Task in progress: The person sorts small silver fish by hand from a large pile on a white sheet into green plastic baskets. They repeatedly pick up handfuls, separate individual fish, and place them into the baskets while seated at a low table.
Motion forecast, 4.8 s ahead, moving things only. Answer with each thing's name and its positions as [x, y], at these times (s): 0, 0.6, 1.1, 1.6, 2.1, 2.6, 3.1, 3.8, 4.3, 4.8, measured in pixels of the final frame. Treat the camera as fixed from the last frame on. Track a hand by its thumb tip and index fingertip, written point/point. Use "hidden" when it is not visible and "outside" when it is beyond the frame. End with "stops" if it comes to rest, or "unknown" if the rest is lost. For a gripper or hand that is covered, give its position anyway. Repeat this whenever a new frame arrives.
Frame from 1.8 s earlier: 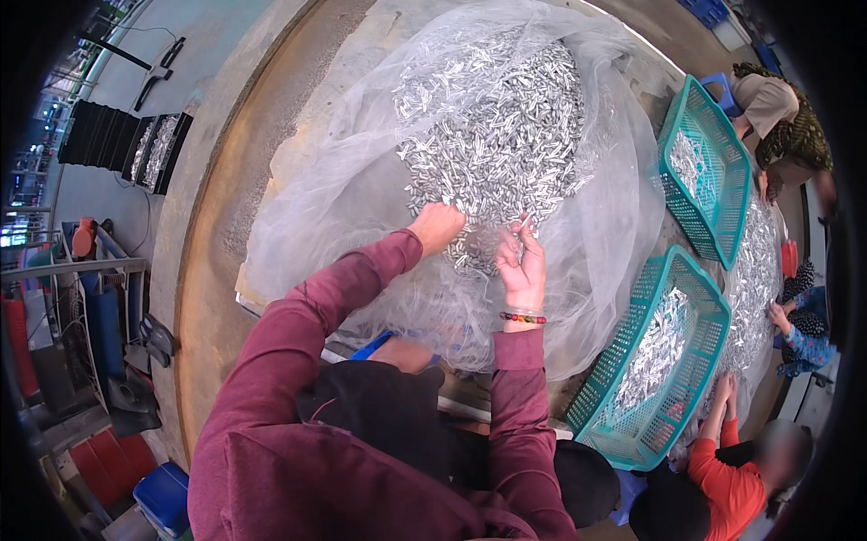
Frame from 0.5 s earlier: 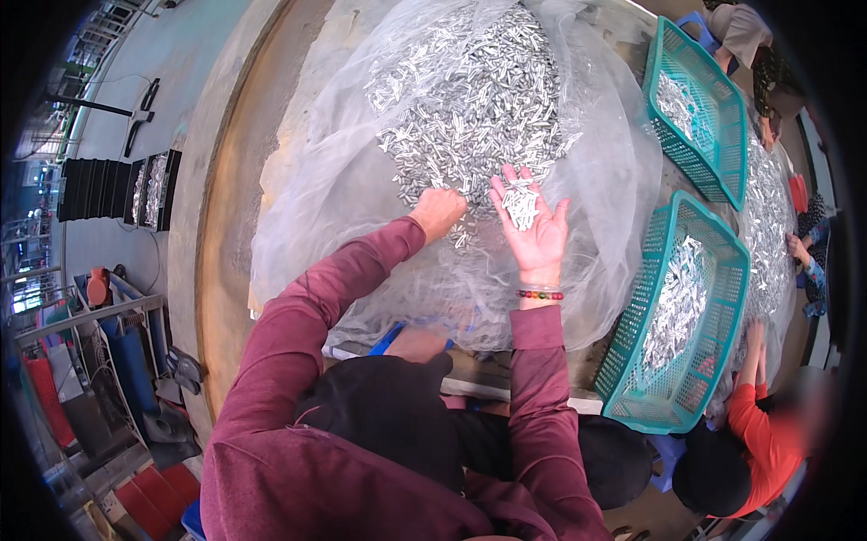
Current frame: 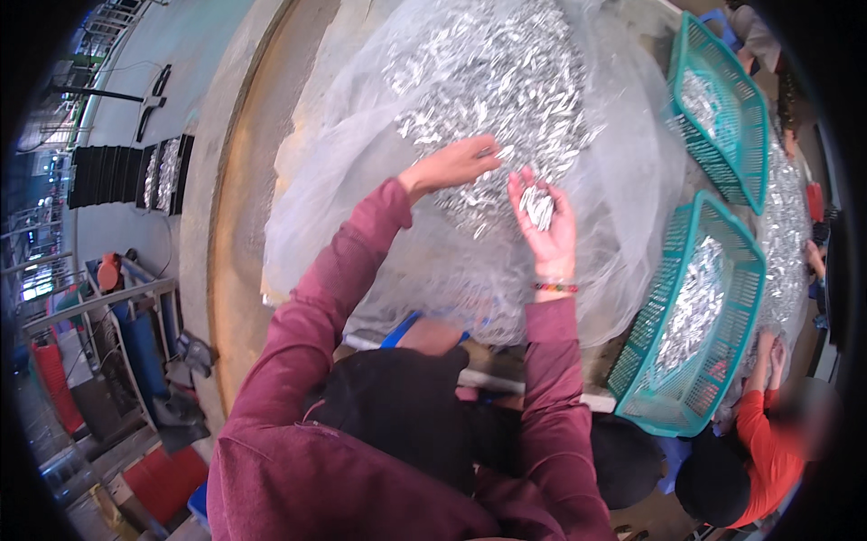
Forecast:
handful of small silver fish: [538, 207] [577, 217] [565, 236] [568, 234] [573, 231] [719, 359] hidden hidden hidden hidden
pinch of small silver fish: hidden hidden hidden hidden hidden hidden hidden [708, 322] [611, 280] [599, 286]
left hand: [501, 163]/[496, 164] [495, 203]/[494, 195] [477, 220]/[479, 216] [456, 157]/[457, 165] [583, 188]/[572, 194] [636, 223]/[660, 217] [557, 169]/[573, 161] [637, 256]/[650, 247] [612, 270]/[614, 262] [597, 273]/[598, 264]
right hand: [554, 187]/[542, 181] [592, 186]/[574, 193] [558, 210]/[556, 225] [522, 221]/[529, 216] [600, 214]/[577, 206] [742, 359]/[732, 343] [688, 310]/[696, 314] [709, 320]/[707, 315] [612, 285]/[621, 267] [610, 300]/[608, 276]

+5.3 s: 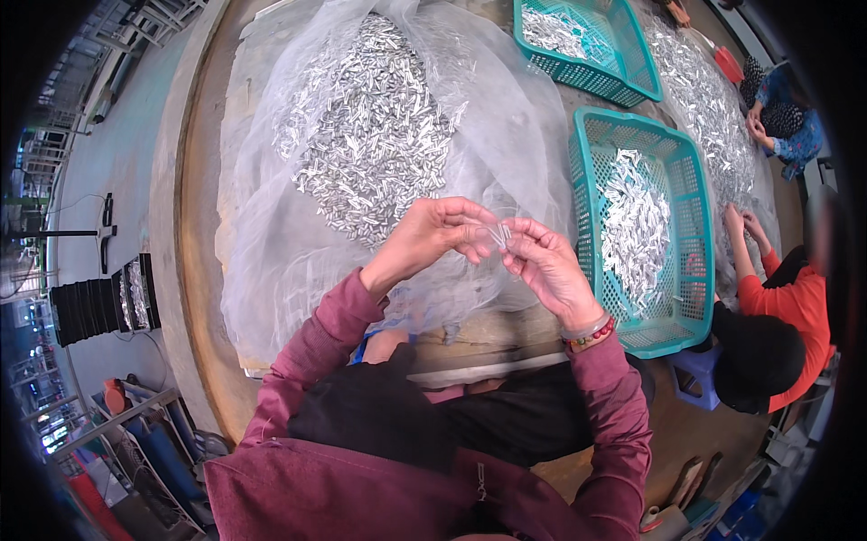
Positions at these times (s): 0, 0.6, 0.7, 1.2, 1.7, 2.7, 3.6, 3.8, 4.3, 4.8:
pinch of small silver fish: [500, 237] [513, 245] [512, 246] [502, 242] [506, 251] [509, 241] [507, 254] [509, 261] [505, 259] [504, 268]
left hand: [487, 233]/[492, 226] [499, 243]/[505, 236] [498, 248]/[506, 240] [490, 242]/[499, 228] [493, 247]/[500, 235] [490, 235]/[500, 229] [487, 251]/[500, 242] [485, 259]/[498, 254] [479, 256]/[493, 253] [478, 269]/[495, 261]
right hand: [514, 240]/[502, 224] [528, 248]/[511, 238] [528, 249]/[511, 240] [527, 250]/[522, 237] [517, 259]/[518, 248] [524, 243]/[522, 225] [526, 252]/[519, 244] [526, 253]/[519, 245] [527, 246]/[514, 239] [510, 258]/[496, 259]

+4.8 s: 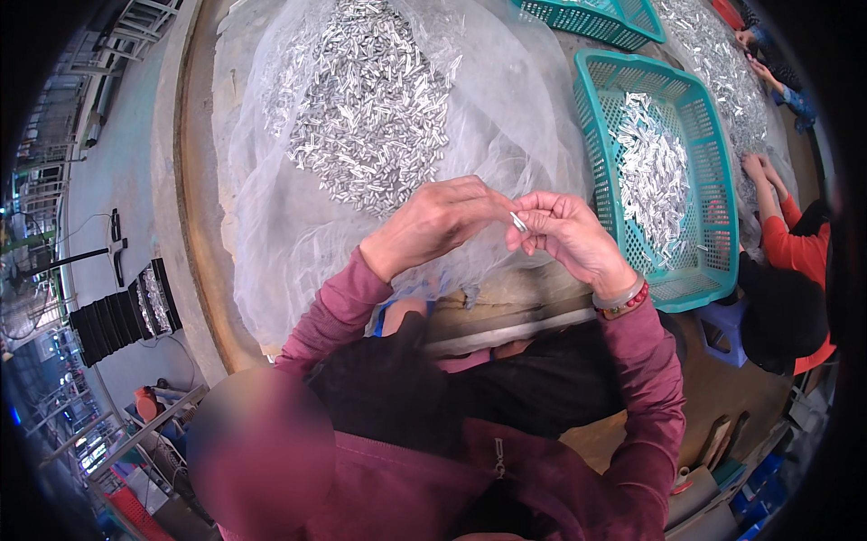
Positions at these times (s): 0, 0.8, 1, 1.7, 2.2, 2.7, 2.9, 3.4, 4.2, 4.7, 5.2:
pinch of small silver fish: [518, 222] [512, 209] [514, 211] [515, 231] [520, 194] [511, 209] [513, 208] [513, 204] stops
left hand: [490, 225]/[507, 214] [492, 210]/[508, 197] [494, 212]/[508, 198] [494, 223]/[506, 214] [508, 242]/[526, 168] [509, 232]/[526, 179] [509, 236]/[525, 181] [512, 233]/[522, 181] [513, 237]/[524, 191] [507, 229]/[515, 186] [509, 223]/[516, 186]
right hand: [524, 210]/[509, 212] [526, 202]/[508, 192] [529, 206]/[509, 201] [526, 228]/[513, 232] [531, 197]/[516, 197] [524, 206]/[510, 207] [523, 208]/[509, 208] [516, 214]/[505, 211] [517, 208]/[505, 211] [546, 176]/[501, 210] [532, 189]/[504, 204]

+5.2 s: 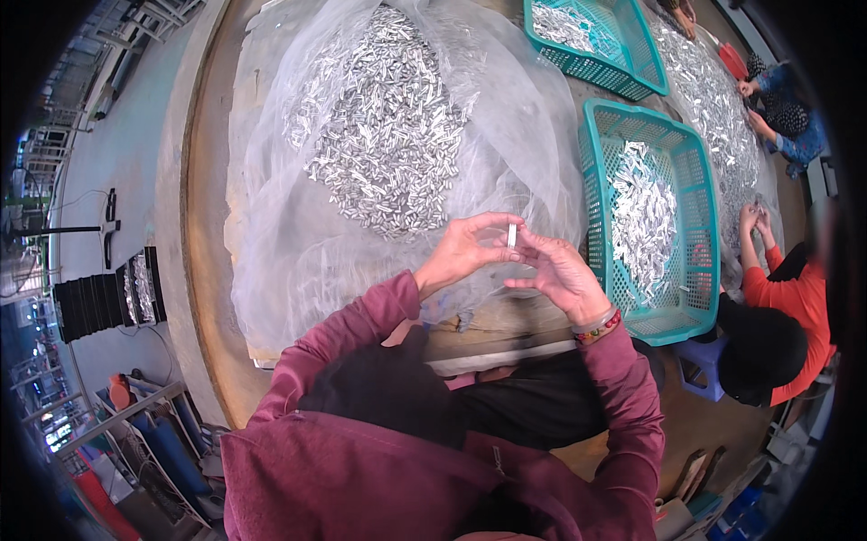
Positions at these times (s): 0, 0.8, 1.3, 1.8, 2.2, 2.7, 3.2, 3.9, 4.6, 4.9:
left hand: [511, 254]/[520, 221] [521, 248]/[522, 217] [520, 249]/[522, 215] [519, 252]/[519, 221] [522, 255]/[520, 224] [520, 259]/[523, 228] [528, 268]/[532, 214] [365, 190]/[369, 185] [353, 180]/[354, 178] [373, 197]/[373, 188]

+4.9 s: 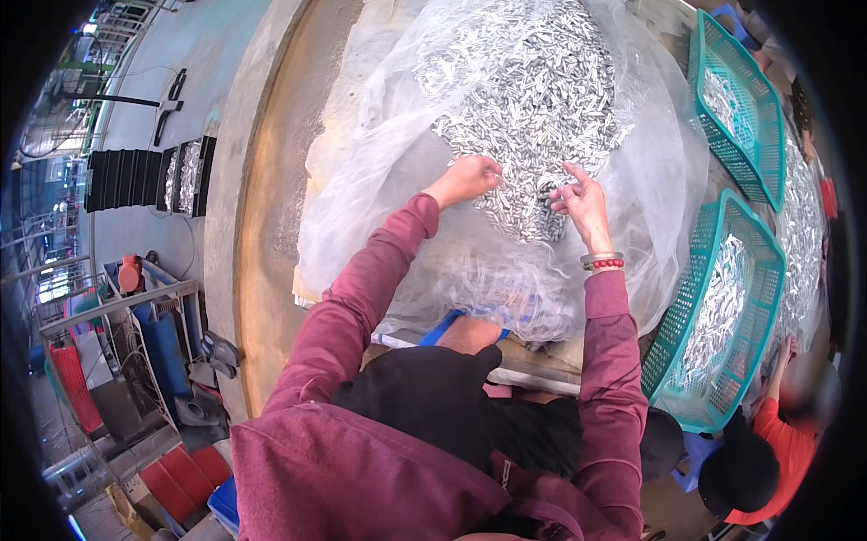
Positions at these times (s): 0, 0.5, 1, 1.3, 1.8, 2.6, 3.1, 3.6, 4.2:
small bunch of silver fish: hidden [566, 193] [563, 200] [561, 205] [564, 204] [570, 203] [587, 213] [591, 217] [597, 221]
left hand: [495, 180]/[497, 169] [497, 176]/[483, 177] [499, 208]/[500, 202] [496, 197]/[497, 194] [501, 201]/[499, 189] [538, 184]/[531, 180] [499, 167]/[508, 171] [476, 119]/[500, 149] [513, 169]/[501, 172]
right hand: [560, 188]/[562, 167] [556, 188]/[555, 183] [526, 208]/[533, 196] [570, 195]/[565, 189] [555, 179]/[564, 174] [576, 195]/[567, 191] [590, 187]/[578, 195] [522, 186]/[531, 193] [594, 194]/[584, 202]

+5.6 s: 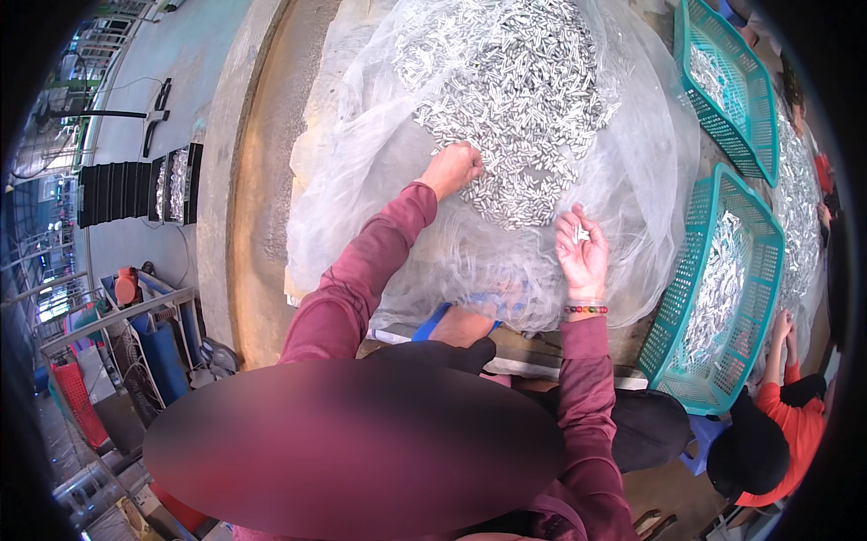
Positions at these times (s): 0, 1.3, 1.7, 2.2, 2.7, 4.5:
left hand: [479, 172]/[476, 165] [453, 151]/[461, 141] [492, 178]/[487, 170] [476, 176]/[481, 167] [490, 175]/[489, 172] [499, 188]/[495, 180]
right hand: [590, 216]/[580, 208] [604, 212]/[593, 204] [596, 198]/[589, 219] [521, 184]/[534, 190] [526, 192]/[535, 190] [582, 197]/[579, 209]

